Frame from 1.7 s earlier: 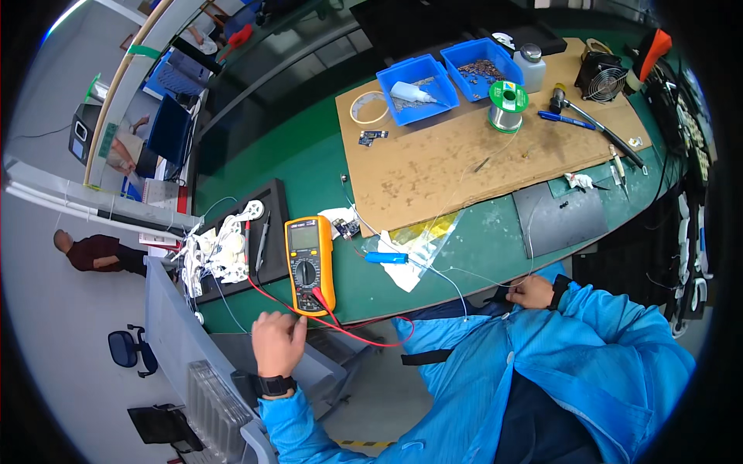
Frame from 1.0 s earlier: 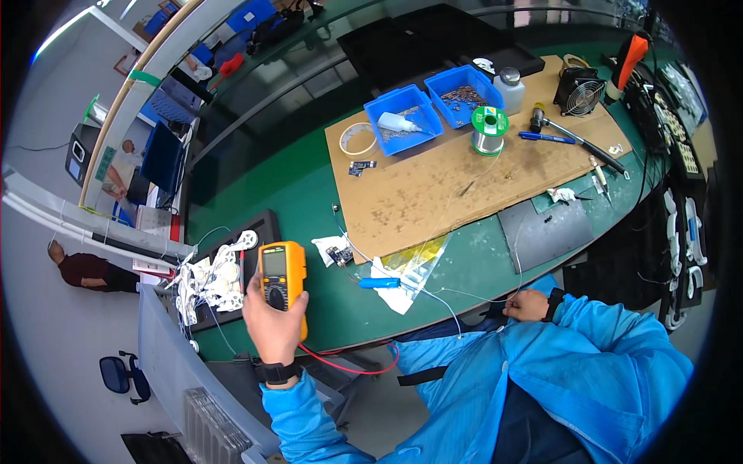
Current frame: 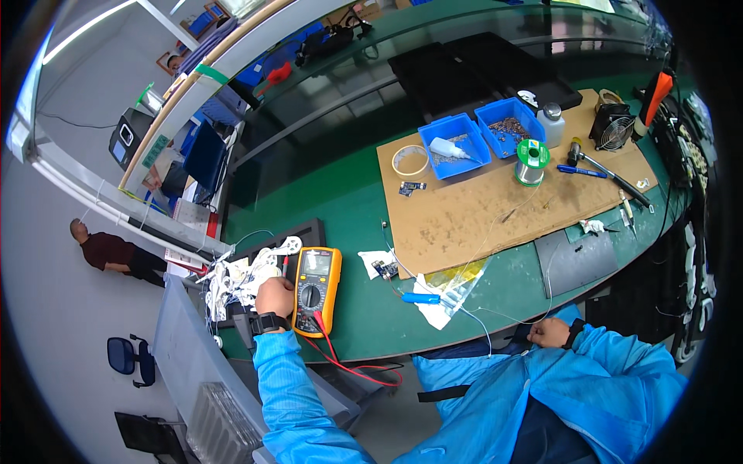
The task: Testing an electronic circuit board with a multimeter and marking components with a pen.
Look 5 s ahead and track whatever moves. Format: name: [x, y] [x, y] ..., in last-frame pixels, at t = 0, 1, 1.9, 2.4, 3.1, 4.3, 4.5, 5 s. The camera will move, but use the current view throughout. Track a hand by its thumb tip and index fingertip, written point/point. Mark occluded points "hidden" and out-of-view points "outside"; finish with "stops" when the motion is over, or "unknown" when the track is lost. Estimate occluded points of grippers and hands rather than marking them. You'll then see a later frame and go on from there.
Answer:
blue circuit board with attached battery: [385, 269] [385, 269] [385, 266] [358, 244] [385, 252] [432, 223] [432, 245] [433, 240]
left hand: [292, 287]/[285, 286] [332, 291]/[289, 266] [384, 279]/[379, 282] [353, 263]/[353, 262] [375, 262]/[376, 267] [424, 228]/[416, 220] [437, 256]/[428, 234] [301, 341]/[274, 329]
right hand: [528, 340]/[532, 337] [525, 343]/[527, 341] [513, 341]/[516, 341] [511, 340]/[515, 338] [507, 339]/[509, 338] [494, 342]/[489, 335] [493, 342]/[489, 336] [498, 336]/[498, 332]

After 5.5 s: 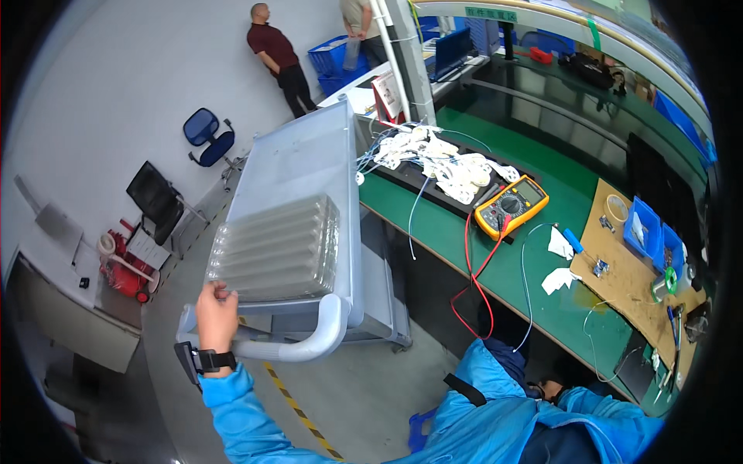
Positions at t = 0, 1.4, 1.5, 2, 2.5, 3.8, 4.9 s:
round white plastic housing with wire: [506, 173] [504, 171] [498, 171] [490, 143] [524, 48] [591, 384] [588, 385]
left hand: [231, 294]/[221, 286] [471, 164]/[478, 158] [470, 170]/[478, 164] [471, 149]/[468, 135] [431, 44]/[445, 40] [573, 397]/[581, 367] [585, 387]/[582, 382]
right hand: [529, 384]/[533, 382] [574, 391]/[576, 386] [573, 390]/[574, 386] [576, 389]/[577, 382] [574, 392]/[576, 383] [591, 391]/[599, 372] [587, 394]/[582, 381]

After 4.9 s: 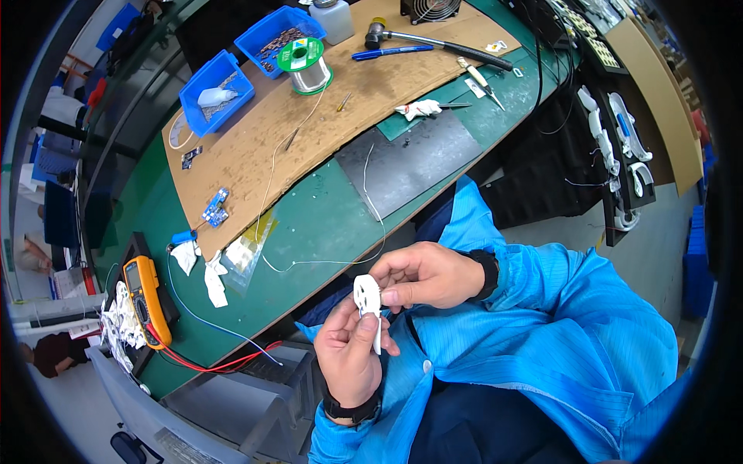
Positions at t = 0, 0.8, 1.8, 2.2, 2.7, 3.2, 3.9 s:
round white plastic housing with wire: [368, 299] [366, 308] [356, 305] stops
left hand: [364, 313]/[369, 288] [372, 322]/[345, 299] [363, 317]/[326, 288] [358, 319]/[334, 288] [365, 321]/[328, 291] stops
right hand: [384, 301]/[364, 291] [388, 307]/[361, 288] [388, 308]/[358, 284] [382, 311]/[356, 285] [383, 312]/[355, 286] [379, 311]/[352, 289] [376, 305]/[349, 286]

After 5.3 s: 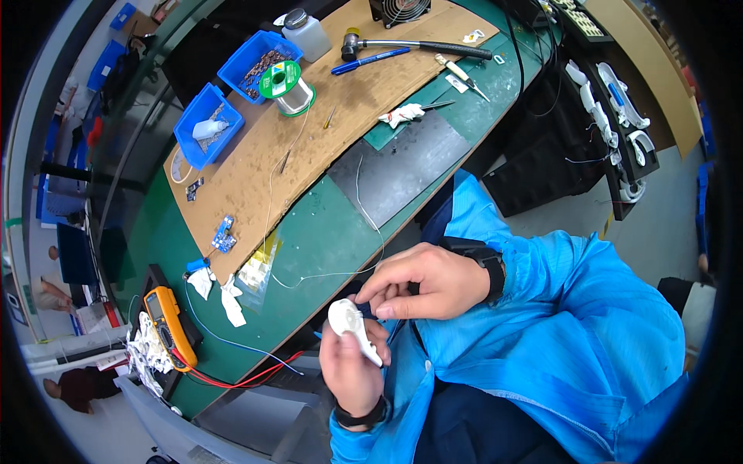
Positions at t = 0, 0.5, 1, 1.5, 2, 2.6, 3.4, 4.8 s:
round white plastic housing with wire: [348, 321] [365, 305] [372, 300] [355, 306] [326, 280] [338, 262] [342, 290] [359, 306]
tweezers wrapped in white cloth: [407, 114] [407, 114] [407, 114] [407, 114] [400, 117] [389, 141] [360, 161] [313, 241]
left hand: [346, 334]/[351, 301] [326, 319]/[375, 299] [339, 311]/[380, 290] [334, 314]/[344, 281] [337, 272]/[319, 256] [342, 260]/[326, 240] [347, 291]/[334, 262] [364, 306]/[355, 282]
right hand: [384, 316]/[358, 297] [390, 311]/[363, 289] [387, 313]/[374, 283] [368, 313]/[349, 289] [414, 127]/[406, 112] [423, 140]/[422, 129] [381, 152]/[360, 144] [338, 230]/[324, 221]

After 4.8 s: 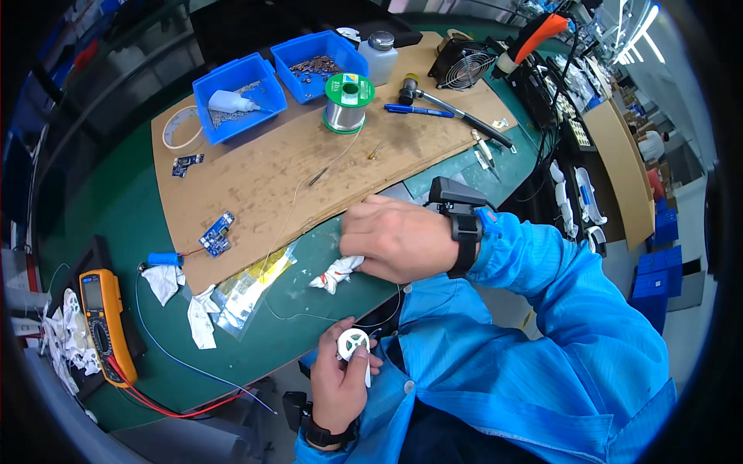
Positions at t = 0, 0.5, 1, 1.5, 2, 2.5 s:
round white plastic housing with wire: [354, 346] [350, 347] [370, 344] [344, 361] [335, 344] [332, 314]
tweezers wrapped in white cloth: [340, 271] [359, 273] [367, 277] [400, 269] [432, 301] [410, 263]
left hand: [362, 346]/[350, 321] [353, 347]/[343, 319] [378, 346]/[361, 313] [350, 362]/[334, 341] [344, 345]/[319, 316] [333, 321]/[314, 286]
right hand: [364, 265]/[353, 253] [378, 283]/[373, 268] [389, 287]/[376, 274] [410, 284]/[411, 272] [400, 313]/[392, 306] [386, 296]/[381, 280]

